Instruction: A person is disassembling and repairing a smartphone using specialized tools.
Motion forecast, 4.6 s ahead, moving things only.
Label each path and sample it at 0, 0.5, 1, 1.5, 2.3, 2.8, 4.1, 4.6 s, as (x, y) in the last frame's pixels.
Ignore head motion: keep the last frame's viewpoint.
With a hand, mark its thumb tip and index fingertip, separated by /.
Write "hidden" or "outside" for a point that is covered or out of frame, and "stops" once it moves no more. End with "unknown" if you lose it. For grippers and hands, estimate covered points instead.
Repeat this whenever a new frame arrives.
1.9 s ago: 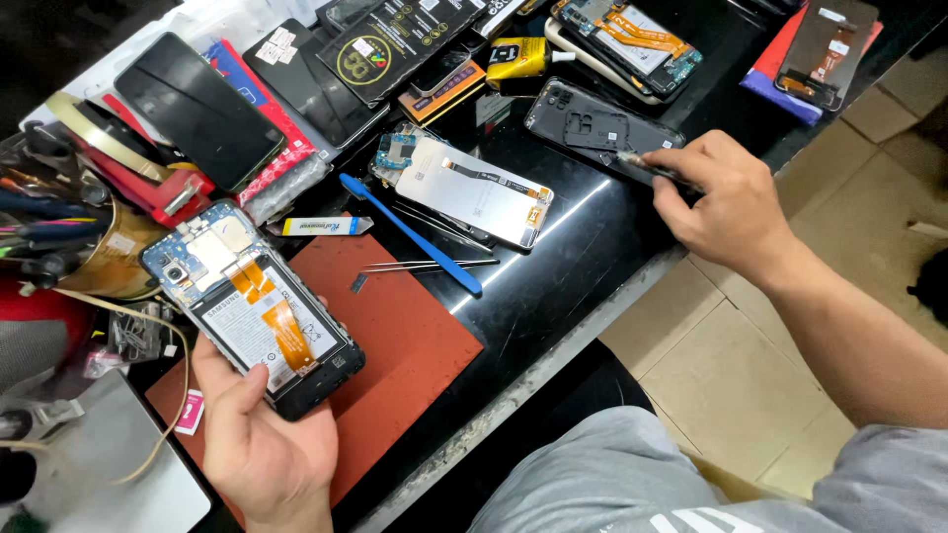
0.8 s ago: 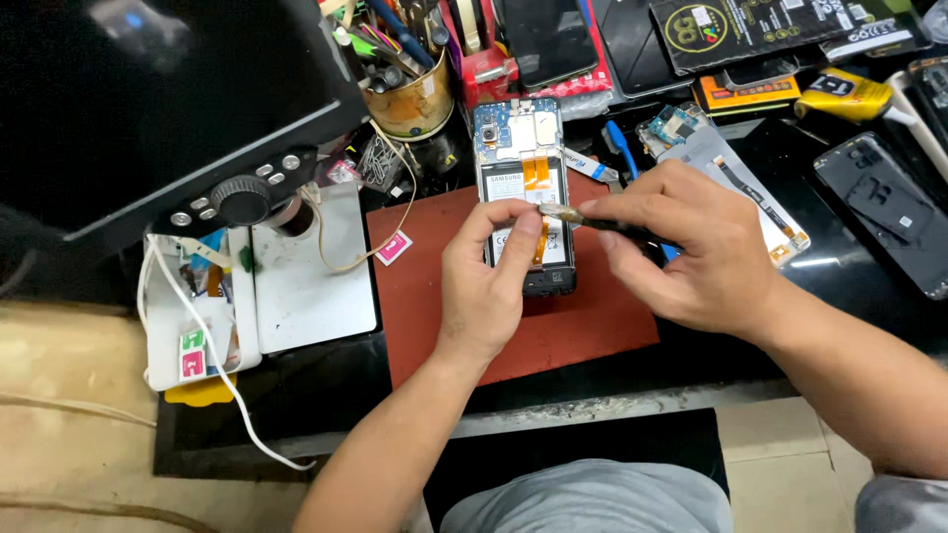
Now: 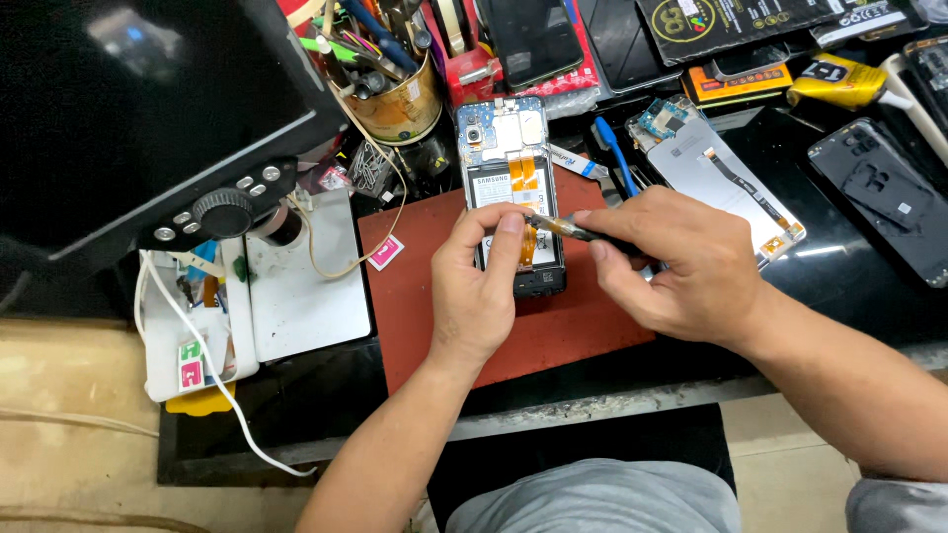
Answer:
opened smartphone with exposed battery and orange cables: (511, 195) (511, 195) (465, 176) (461, 171) (491, 157) (490, 153) (518, 194) (514, 190)
black precision screwdriver: (592, 237) (602, 241) (594, 250) (585, 254) (594, 257) (583, 255) (601, 231) (604, 239)
left hand: (513, 220)/(530, 216) (518, 222)/(532, 217) (459, 219)/(459, 160) (461, 228)/(452, 159) (505, 271)/(490, 161) (504, 269)/(496, 159) (535, 231)/(537, 225) (525, 226)/(529, 221)
right hand: (597, 234)/(576, 222) (606, 238)/(581, 225) (596, 251)/(580, 241) (586, 253)/(567, 244) (589, 260)/(560, 218) (585, 257)/(568, 215) (608, 229)/(593, 220) (614, 232)/(601, 229)

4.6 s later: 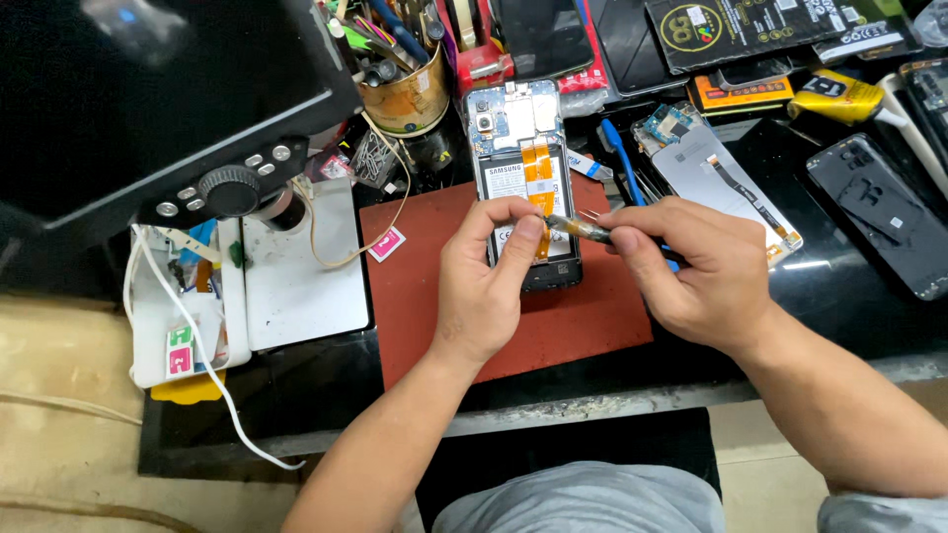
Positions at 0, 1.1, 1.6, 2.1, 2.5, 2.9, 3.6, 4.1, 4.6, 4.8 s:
opened smartphone with exposed battery and orange cables: (523, 185) (502, 223) hidden hidden hidden (521, 268) (506, 141) (493, 156) (492, 142) (493, 148)
black precision screwdriver: (610, 237) (618, 309) (669, 413) (658, 399) (574, 496) (558, 465) (615, 437) (747, 374) (582, 214) (584, 218)
left hand: (532, 221)/(536, 217) (495, 217)/(497, 216) unknown
right hand: (621, 231)/(608, 227) (628, 302)/(619, 297) (677, 418)/(673, 408) (661, 410)/(659, 396) (578, 501)/(573, 496) (560, 468)/(552, 459) (711, 482)/(635, 487) (712, 318)/(690, 284) (578, 218)/(570, 203) (586, 215)/(576, 202)

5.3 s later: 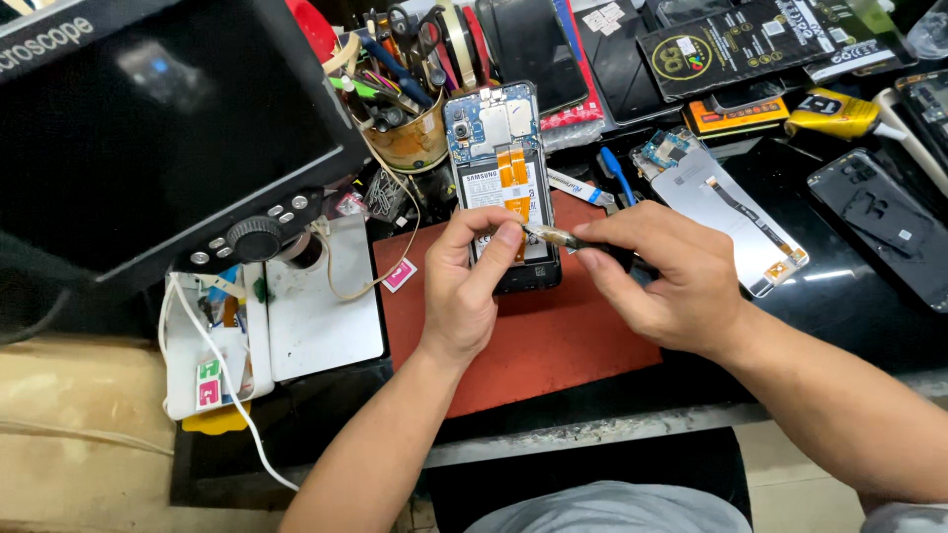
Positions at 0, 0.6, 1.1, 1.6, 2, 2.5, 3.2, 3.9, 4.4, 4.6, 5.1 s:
opened smartphone with exposed battery and orange cables: (502, 187) (462, 178) (467, 184) (476, 173) (460, 171) (467, 181) (514, 198) (509, 193) (467, 174) (463, 172) (477, 166)
black precision screwdriver: (588, 247) (587, 255) (566, 272) (561, 272) (567, 270) (587, 266) (593, 251) (593, 248) (584, 262) (582, 265) (573, 268)
left hand: (515, 227)/(518, 218) (463, 220)/(475, 170) (460, 228)/(455, 158) (475, 246)/(480, 166) (471, 245)/(475, 162) (463, 221)/(467, 166) (520, 235)/(526, 234) (515, 232)/(523, 230) (466, 221)/(463, 160) (462, 222)/(457, 160) (485, 232)/(480, 165)
right hand: (584, 245)/(575, 233) (585, 257)/(581, 251) (562, 270)/(550, 266) (566, 279)/(543, 239) (577, 264)/(558, 231) (579, 269)/(571, 256) (590, 253)/(585, 239) (592, 253)/(585, 240) (585, 264)/(571, 235) (580, 270)/(567, 236) (574, 270)/(557, 240)

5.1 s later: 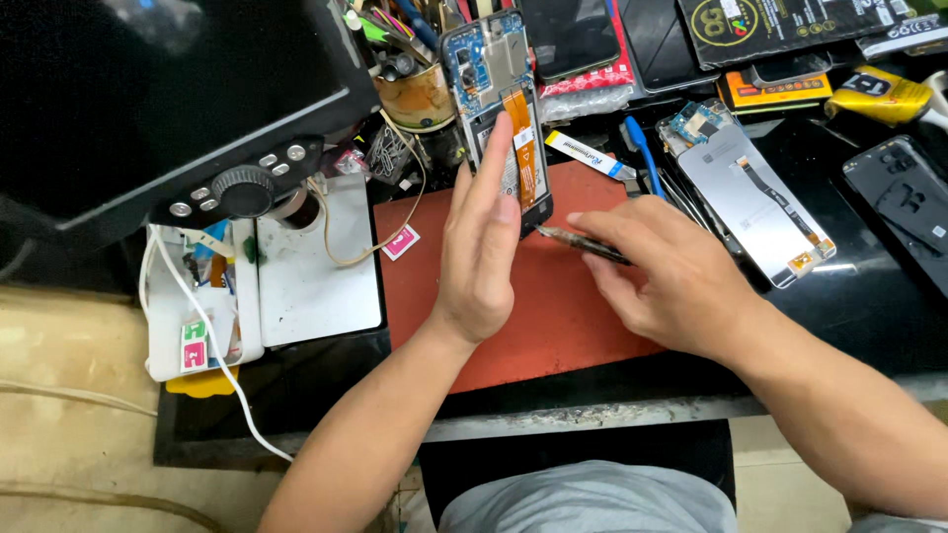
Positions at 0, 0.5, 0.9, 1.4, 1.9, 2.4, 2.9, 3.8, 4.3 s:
opened smartphone with exposed battery and orange cables: (501, 126) (504, 126) (502, 123) (497, 145) (549, 172) (547, 174) (536, 164) (536, 161) (496, 132)
black precision screwdriver: (592, 246) (587, 246) (593, 248) (621, 233) (627, 217) (622, 226) (627, 228) (620, 225) (582, 260)
left hand: (505, 201)/(503, 125) (506, 210)/(506, 128) (502, 206)/(502, 125) (504, 188)/(503, 132) (555, 213)/(557, 198) (540, 206)/(547, 216) (538, 197)/(544, 194) (539, 196)/(548, 183) (464, 197)/(485, 112)
right hand: (593, 249)/(579, 215) (587, 252)/(578, 208) (580, 254)/(571, 208) (622, 224)/(601, 210) (642, 207)/(619, 195) (632, 211)/(610, 200) (618, 229)/(611, 210) (622, 225)/(610, 210) (582, 262)/(571, 261)

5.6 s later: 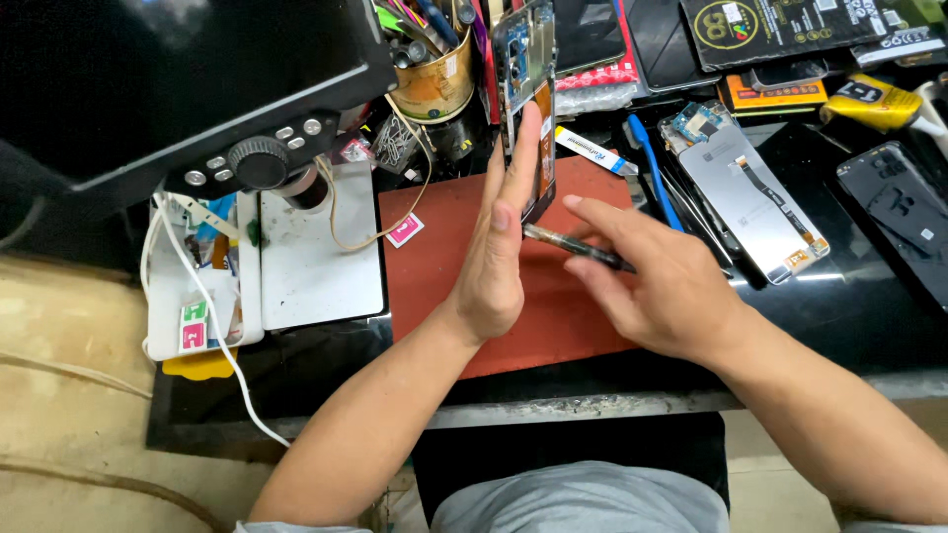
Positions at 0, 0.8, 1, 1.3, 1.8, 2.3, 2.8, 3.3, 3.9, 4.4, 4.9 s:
opened smartphone with exposed battery and orange cables: (529, 116) (530, 118) (528, 120) (528, 127) (563, 170) (555, 166) (550, 160) (550, 161) (548, 158) (551, 158) (503, 123)
black precision screwdriver: (585, 249) (586, 250) (583, 254) (586, 252) (640, 217) (630, 220) (631, 219) (629, 225) (627, 225) (627, 224) (593, 256)
left hand: (504, 208)/(536, 118) (508, 208)/(535, 118) (510, 205)/(534, 117) (513, 197)/(525, 117) (559, 202)/(571, 191) (559, 199)/(563, 195) (551, 195)/(554, 200) (549, 196)/(551, 201) (549, 197)/(554, 200) (550, 197)/(554, 200) (482, 181)/(495, 108)
right hand: (590, 254)/(573, 207) (584, 255)/(571, 213) (570, 268)/(567, 209) (587, 254)/(577, 216) (628, 221)/(629, 190) (620, 219)/(613, 199) (625, 221)/(620, 202) (632, 226)/(623, 216) (627, 224)/(618, 218) (629, 225)/(620, 220) (589, 263)/(588, 237)

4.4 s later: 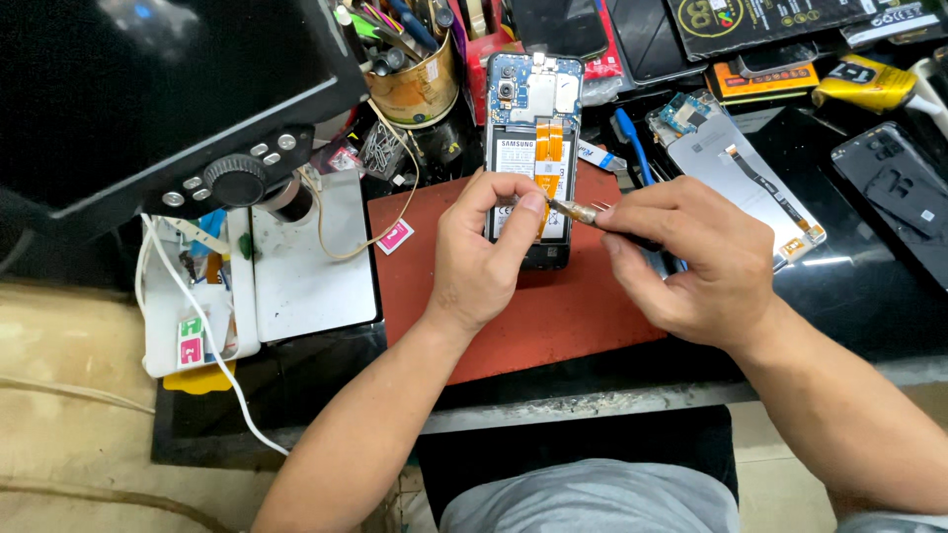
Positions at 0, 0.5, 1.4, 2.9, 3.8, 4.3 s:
opened smartphone with exposed battery and orange cables: (532, 160) (479, 128) (490, 126) (489, 130) (528, 157) (525, 155)
black precision screwdriver: (610, 224) (579, 256) (567, 254) (565, 257) (611, 218) (606, 221)
left hand: (533, 200)/(537, 202) (460, 188)/(471, 113) (471, 208)/(498, 119) (473, 200)/(489, 117) (535, 198)/(544, 194) (529, 196)/(542, 193)
right hand: (613, 224)/(603, 219) (576, 264)/(573, 238) (570, 262)/(553, 223) (568, 262)/(555, 245) (607, 221)/(603, 205) (606, 223)/(601, 208)

